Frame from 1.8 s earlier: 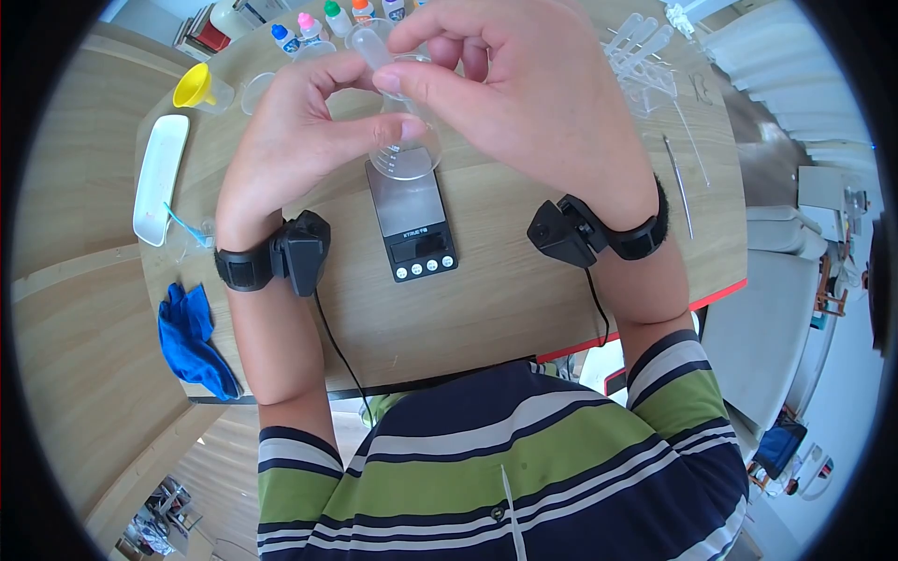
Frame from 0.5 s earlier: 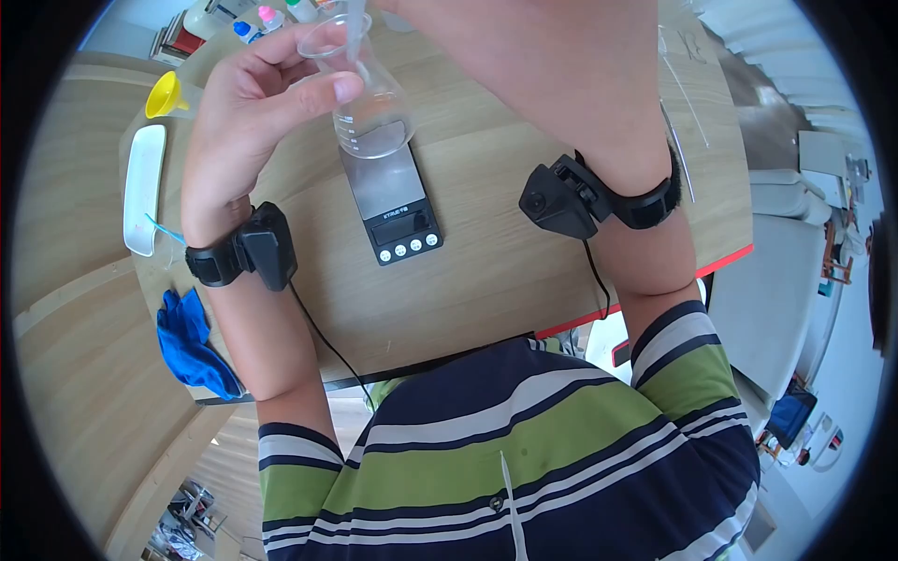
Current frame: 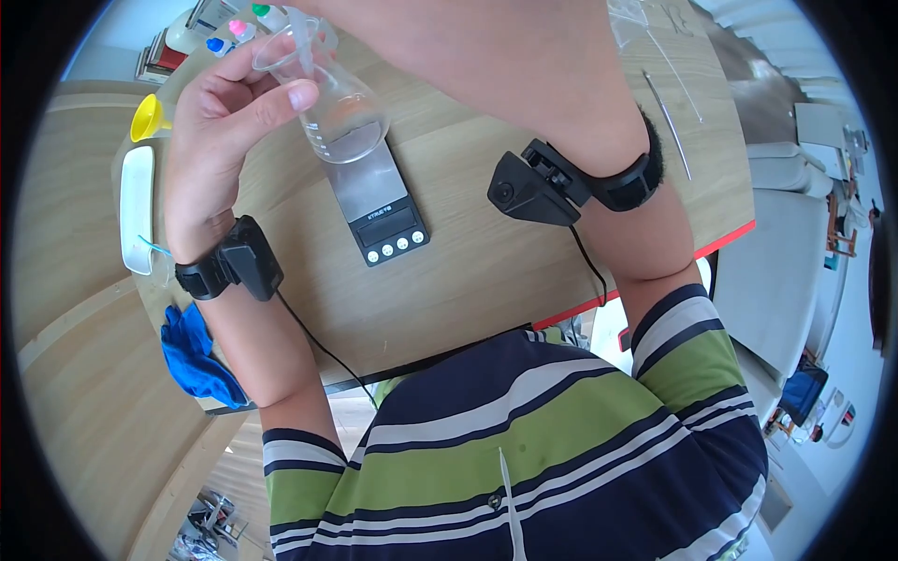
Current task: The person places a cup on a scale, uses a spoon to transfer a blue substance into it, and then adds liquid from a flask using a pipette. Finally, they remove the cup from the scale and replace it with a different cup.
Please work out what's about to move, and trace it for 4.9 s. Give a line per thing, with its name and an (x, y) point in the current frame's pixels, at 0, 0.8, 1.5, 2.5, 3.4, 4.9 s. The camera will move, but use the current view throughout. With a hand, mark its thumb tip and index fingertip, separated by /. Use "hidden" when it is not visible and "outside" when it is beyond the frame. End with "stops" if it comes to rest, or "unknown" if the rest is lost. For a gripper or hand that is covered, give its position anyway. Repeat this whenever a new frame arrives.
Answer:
clear plastic pipette: (305, 49) (321, 51) (325, 68) (314, 74) (312, 81) (310, 82)
left hand: (303, 93)/(303, 37) (330, 111)/(330, 48) (333, 101)/(326, 57) (330, 107)/(331, 46) (334, 109)/(334, 56) (335, 110)/(336, 58)
right hand: outside outside (294, 24)/(351, 28) (289, 44)/(338, 37) (291, 52)/(343, 40) (284, 55)/(333, 48)

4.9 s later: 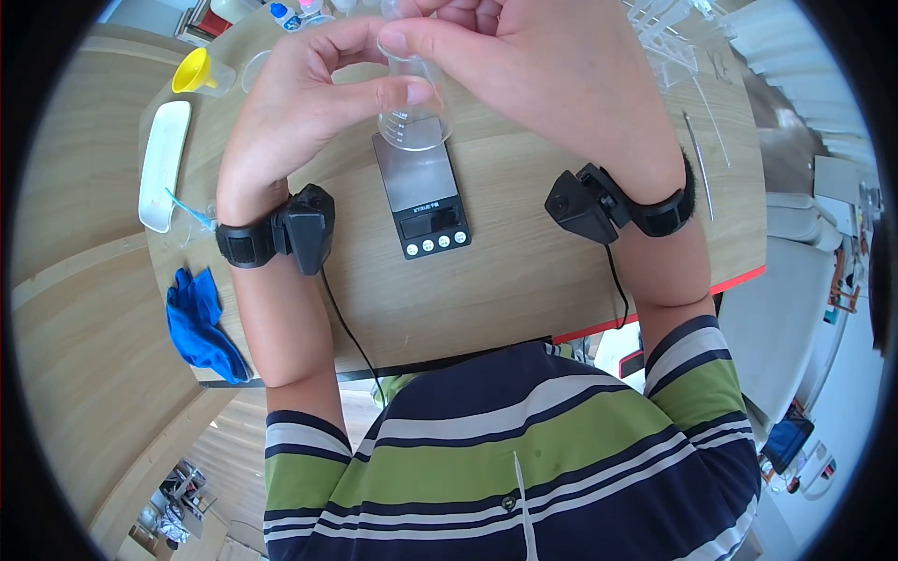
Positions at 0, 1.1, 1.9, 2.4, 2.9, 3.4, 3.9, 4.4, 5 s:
clear plastic pipette: (420, 63) (421, 63) (423, 35) (420, 33) (418, 37) (425, 44) (420, 48) (417, 53) (414, 57)
right hand: (404, 29)/(446, 37) (407, 30)/(441, 30) outside/(437, 6) outside outside outside/(443, 7) outside/(433, 7) (412, 22)/(435, 28) (397, 23)/(420, 24)

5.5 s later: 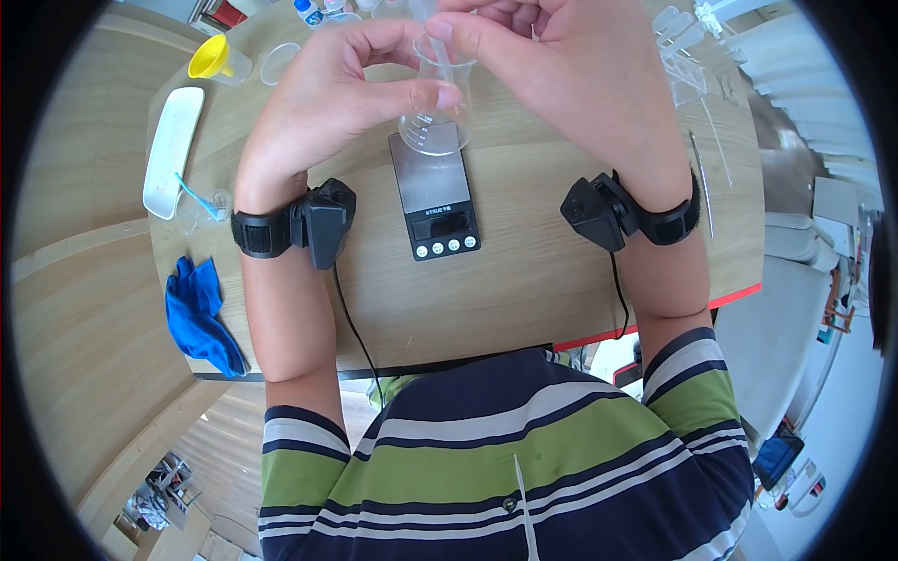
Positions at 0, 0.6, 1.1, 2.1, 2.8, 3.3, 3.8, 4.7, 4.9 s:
clear conical flask: (438, 100) (454, 117) (450, 111) (448, 109) (449, 111) (443, 106) stops
clear plastic pipette: (443, 60) (465, 64) (466, 43) (466, 50) (462, 55) (492, 9) (475, 18) (454, 51) (453, 52)
left hand: (445, 99)/(450, 50) (472, 114)/(470, 77) (464, 114)/(457, 79) (461, 113)/(460, 73) (461, 111)/(456, 74) (462, 107)/(465, 55) (456, 102)/(459, 54) (449, 96)/(442, 61) (449, 96)/(442, 64)
right hand: (441, 31)/(457, 26) (452, 36)/(485, 38) (451, 10)/(456, 19) (460, 15)/(464, 4) (454, 24)/(459, 21) outside outside (468, 19)/(476, 14) (477, 19)/(468, 15)

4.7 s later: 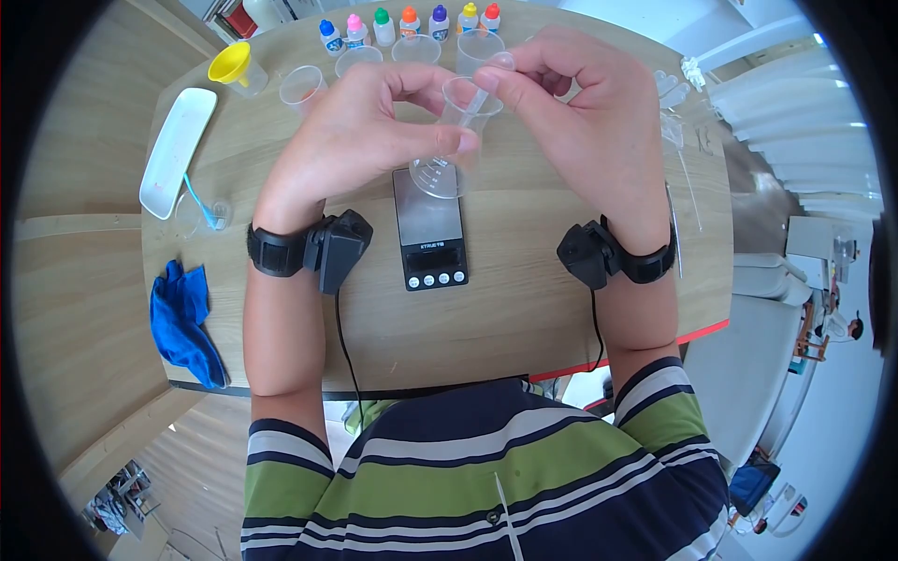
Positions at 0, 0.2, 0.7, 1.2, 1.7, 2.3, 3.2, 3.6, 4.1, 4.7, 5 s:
right hand: (491, 79)/(496, 74) (499, 80)/(491, 75) (485, 83)/(493, 75) (496, 68)/(499, 70) (500, 64)/(505, 60) (509, 62)/(515, 63) (489, 82)/(496, 74) (485, 88)/(486, 72) (473, 91)/(492, 84) (503, 70)/(509, 64) (510, 72)/(518, 76)

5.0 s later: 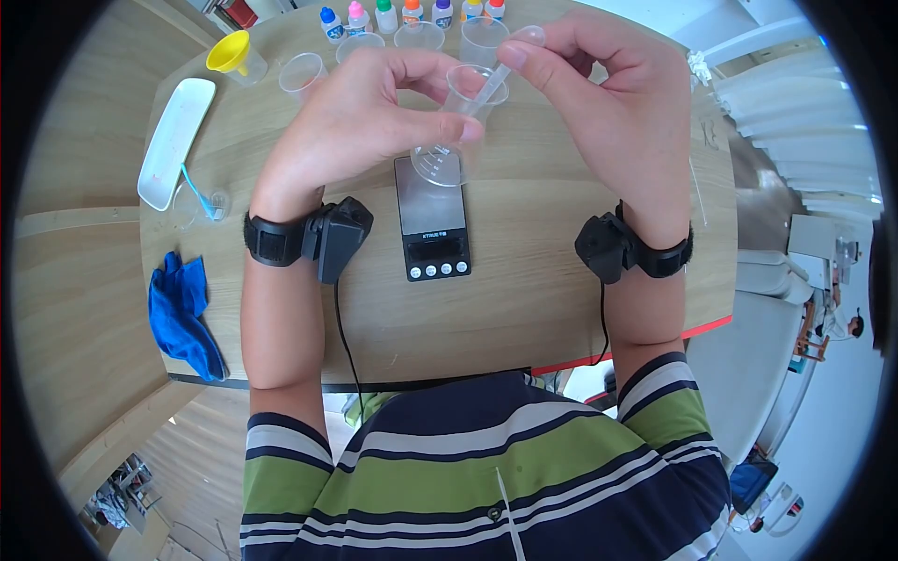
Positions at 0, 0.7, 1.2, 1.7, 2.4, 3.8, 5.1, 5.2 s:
clear conical flask: (455, 139) (450, 158) (430, 186) stops
clear plastic pipette: (490, 87) (469, 119) (424, 187) stops
left hand: (463, 130)/(461, 94) (462, 160)/(466, 121) (429, 199)/(427, 148) (425, 203)/(427, 150) (356, 147)/(366, 140) (351, 144)/(348, 137) (359, 145)/(364, 119) (376, 172)/(381, 122)
right hand: (518, 57)/(525, 61) (486, 73)/(497, 52) (560, 75)/(544, 58) (602, 99)/(579, 66) (500, 147)/(501, 163) (484, 165)/(495, 179) (474, 164)/(487, 178) (471, 164)/(486, 178)

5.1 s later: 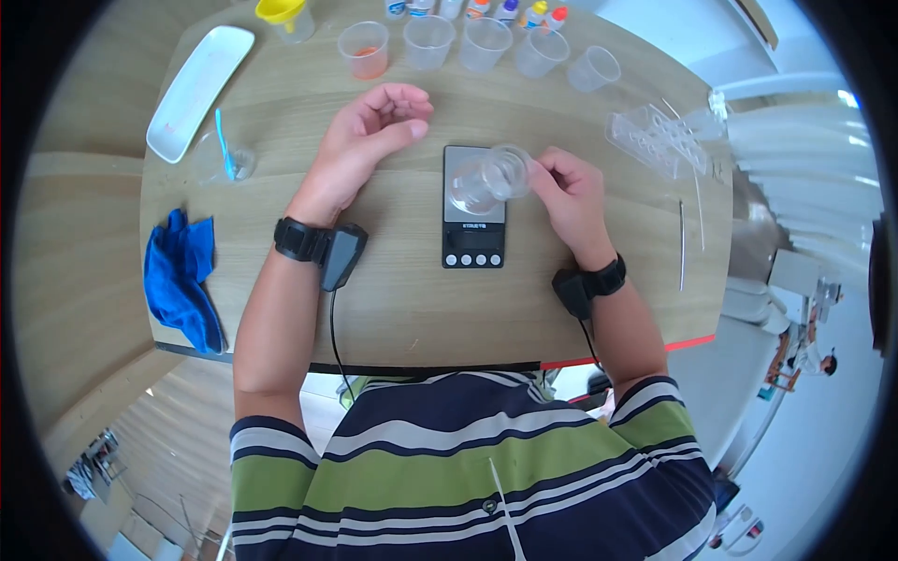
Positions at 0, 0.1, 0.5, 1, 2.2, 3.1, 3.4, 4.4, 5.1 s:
clear conical flask: (485, 181) (485, 181) (498, 183) (452, 150) (283, 97) stops
clear plastic pipette: (491, 177) (491, 177) (491, 177) (420, 133) (263, 89) stops
plastic cup with orange liquid: (365, 50) (365, 50) (365, 50) (365, 50) (365, 50) (365, 50) (355, 49) (471, 158) (476, 167)
left hand: (419, 126)/(425, 101) (435, 156)/(444, 108) (491, 207)/(484, 132) (441, 143)/(424, 103) (287, 78)/(261, 69) (379, 84)/(316, 56) (386, 60)/(324, 37) (480, 196)/(474, 133) (423, 177)/(428, 124)
right hand: (522, 165)/(530, 180) (520, 165)/(528, 180) (518, 167)/(523, 174) (517, 169)/(522, 177) (517, 168)/(522, 183) (518, 170)/(522, 180) (518, 171)/(524, 180) (518, 167)/(523, 176) (522, 158)/(521, 153)

